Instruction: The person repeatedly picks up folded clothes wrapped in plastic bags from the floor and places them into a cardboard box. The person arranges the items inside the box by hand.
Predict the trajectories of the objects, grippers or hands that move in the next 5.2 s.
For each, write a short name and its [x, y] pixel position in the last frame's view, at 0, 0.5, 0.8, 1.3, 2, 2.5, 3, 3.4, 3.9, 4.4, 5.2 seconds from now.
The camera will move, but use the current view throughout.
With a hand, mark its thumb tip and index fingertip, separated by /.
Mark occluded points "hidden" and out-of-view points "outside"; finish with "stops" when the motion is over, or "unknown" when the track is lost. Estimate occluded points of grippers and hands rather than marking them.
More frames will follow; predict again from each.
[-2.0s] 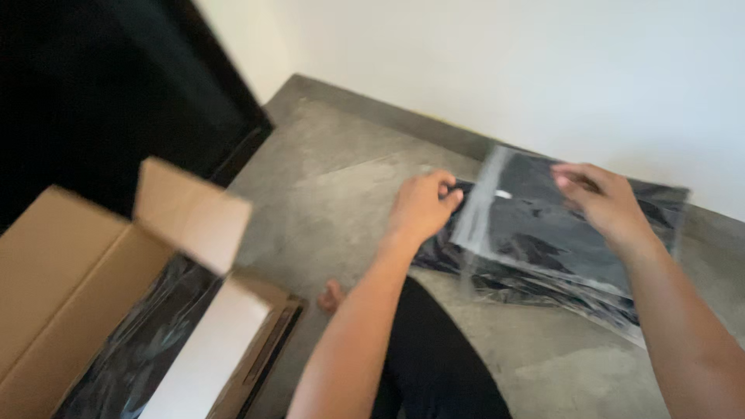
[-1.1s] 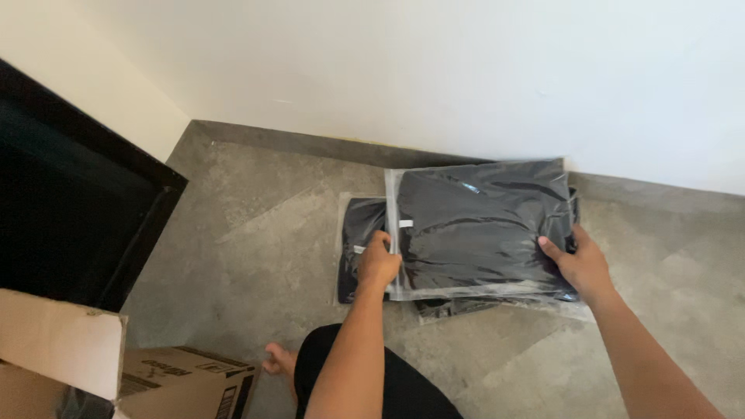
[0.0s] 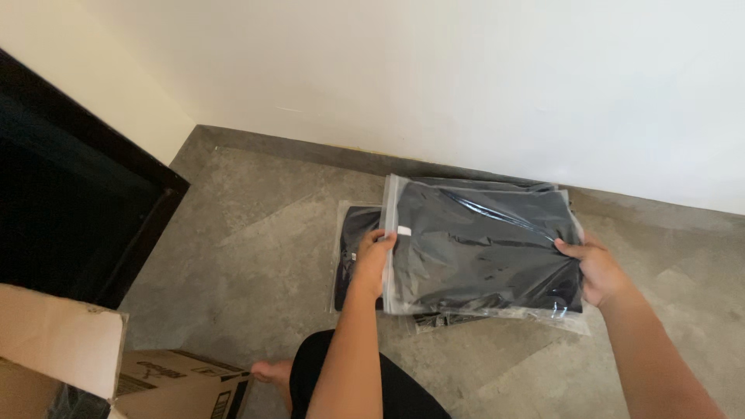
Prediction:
black garment in clear plastic bag: [482, 248] [424, 256] [376, 265] [270, 271] [22, 397] outside outside outside outside outside outside
left hand: [394, 233]/[388, 232] [333, 259]/[334, 245] [277, 278]/[278, 258] [137, 306]/[135, 274] outside outside outside outside outside outside outside
right hand: [555, 243]/[553, 233] [490, 237]/[487, 227] [442, 234]/[431, 208] [361, 219]/[359, 207] [158, 248]/[144, 224] [79, 342]/[58, 327] [79, 364]/[82, 330] [187, 371]/[114, 379] [217, 380]/[123, 392] [222, 379]/[124, 393] [200, 385]/[135, 412]

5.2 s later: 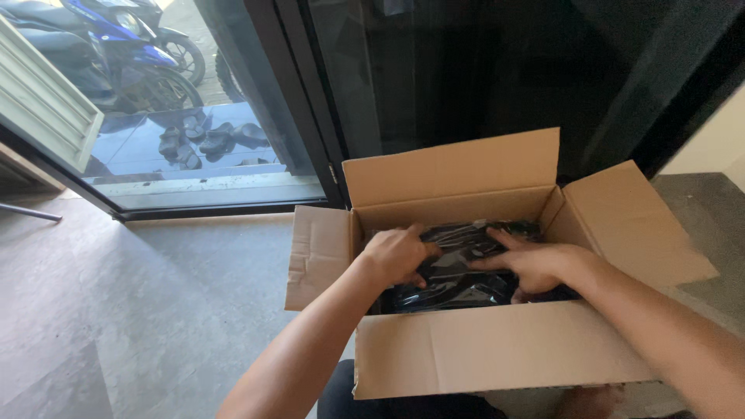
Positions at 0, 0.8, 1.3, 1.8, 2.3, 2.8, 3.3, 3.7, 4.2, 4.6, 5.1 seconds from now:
left hand: [425, 290]/[437, 249] [434, 288]/[441, 265] [440, 279]/[434, 263] [737, 339]/outside outside outside outside outside outside/[730, 398] [713, 359]/[712, 353] [734, 274]/[730, 245]
right hand: [517, 306]/[469, 264] [487, 286]/[472, 276] [477, 282]/[471, 271] outside outside outside outside outside outside outside outside

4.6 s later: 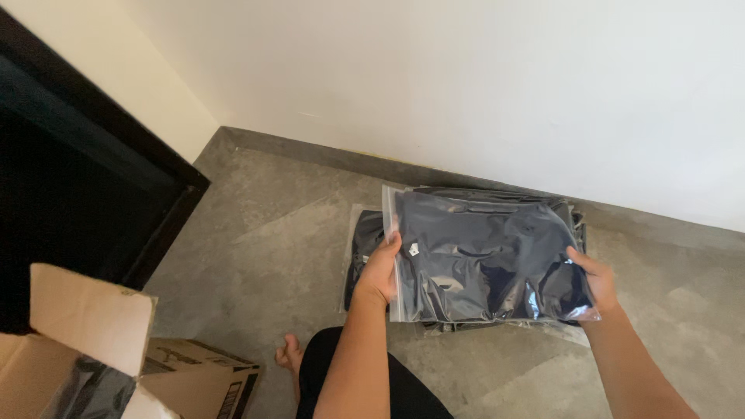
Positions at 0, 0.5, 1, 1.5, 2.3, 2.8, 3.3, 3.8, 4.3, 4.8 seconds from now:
navy garment in clear plastic bag: [489, 258] [433, 216] [356, 193] [106, 318] [155, 355] [194, 336] [202, 331] [203, 334] [222, 324] [201, 335]
left hand: [397, 233]/[401, 226] [321, 200]/[321, 175] [202, 181]/[199, 117] outside outside/[6, 374] [101, 385]/[62, 364] [98, 388]/[94, 372] [204, 415]/[173, 343] [216, 407]/[188, 336] [201, 401]/[190, 340]
right hand: [567, 250]/[546, 250] [552, 270]/[529, 196] [490, 149]/[468, 143] [226, 228]/[197, 169] [224, 266]/[174, 264] [213, 272]/[203, 234] [233, 260]/[204, 248] [274, 315]/[219, 292] [295, 310]/[229, 287] [267, 339]/[222, 328]

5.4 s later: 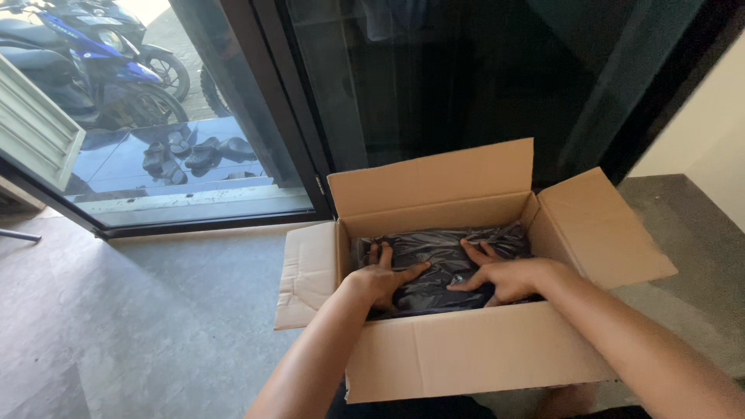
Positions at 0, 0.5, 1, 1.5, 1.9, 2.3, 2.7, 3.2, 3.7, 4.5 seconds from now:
navy garment in clear plastic bag: [440, 270] [440, 268] [436, 265] [449, 253] stops
left hand: [405, 314]/[428, 262] [419, 304]/[426, 261] [414, 298]/[415, 260] [451, 275]/[437, 252] [714, 324]/[705, 291] outside outside outside outside outside
right hand: [486, 314]/[452, 292] [485, 294]/[458, 262] [492, 290]/[470, 254] [502, 255]/[492, 234] outside outside outside outside outside outside

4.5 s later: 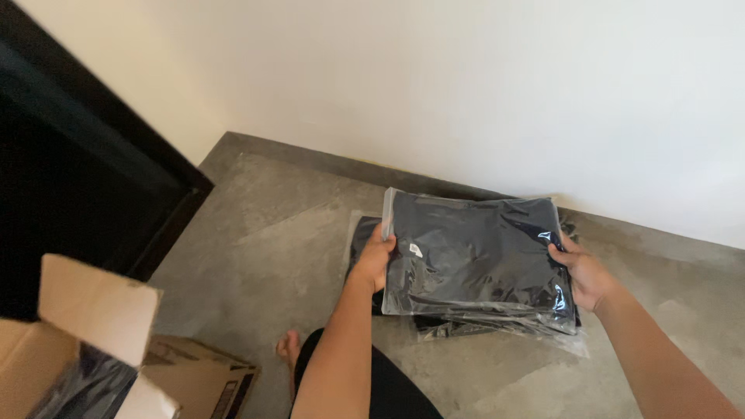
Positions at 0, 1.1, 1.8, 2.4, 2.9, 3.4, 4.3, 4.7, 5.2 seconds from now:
black garment in clear plastic bag: [475, 256] [232, 261] outside outside outside outside outside outside [103, 415]
left hand: [394, 235]/[389, 219] [92, 271]/[69, 224] outside outside outside outside outside outside outside
right hand: [548, 249]/[545, 225] [329, 210]/[311, 180] [62, 318]/[48, 286] [105, 360]/[37, 310] [169, 385]/[121, 369] [156, 401]/[108, 383] [192, 389]/[108, 380] [170, 414]/outside [181, 391]/[118, 392]

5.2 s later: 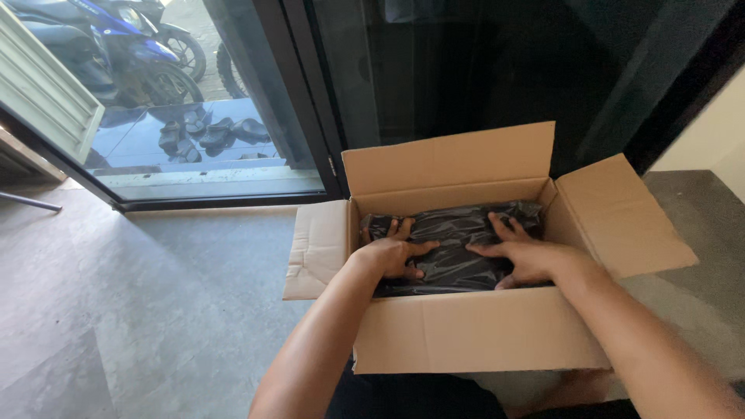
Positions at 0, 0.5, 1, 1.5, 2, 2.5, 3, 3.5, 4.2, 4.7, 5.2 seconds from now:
black garment in clear plastic bag: [452, 249] [452, 245] [453, 239] [566, 241] stops
left hand: [425, 275]/[437, 243] [417, 252]/[418, 242] [430, 262]/[432, 257] [572, 253]/[572, 235] outside outside outside outside outside outside outside
right hand: [498, 293]/[470, 249] [505, 269]/[494, 256] [490, 273]/[484, 259] [619, 240]/[612, 215] outside outside outside outside outside outside outside

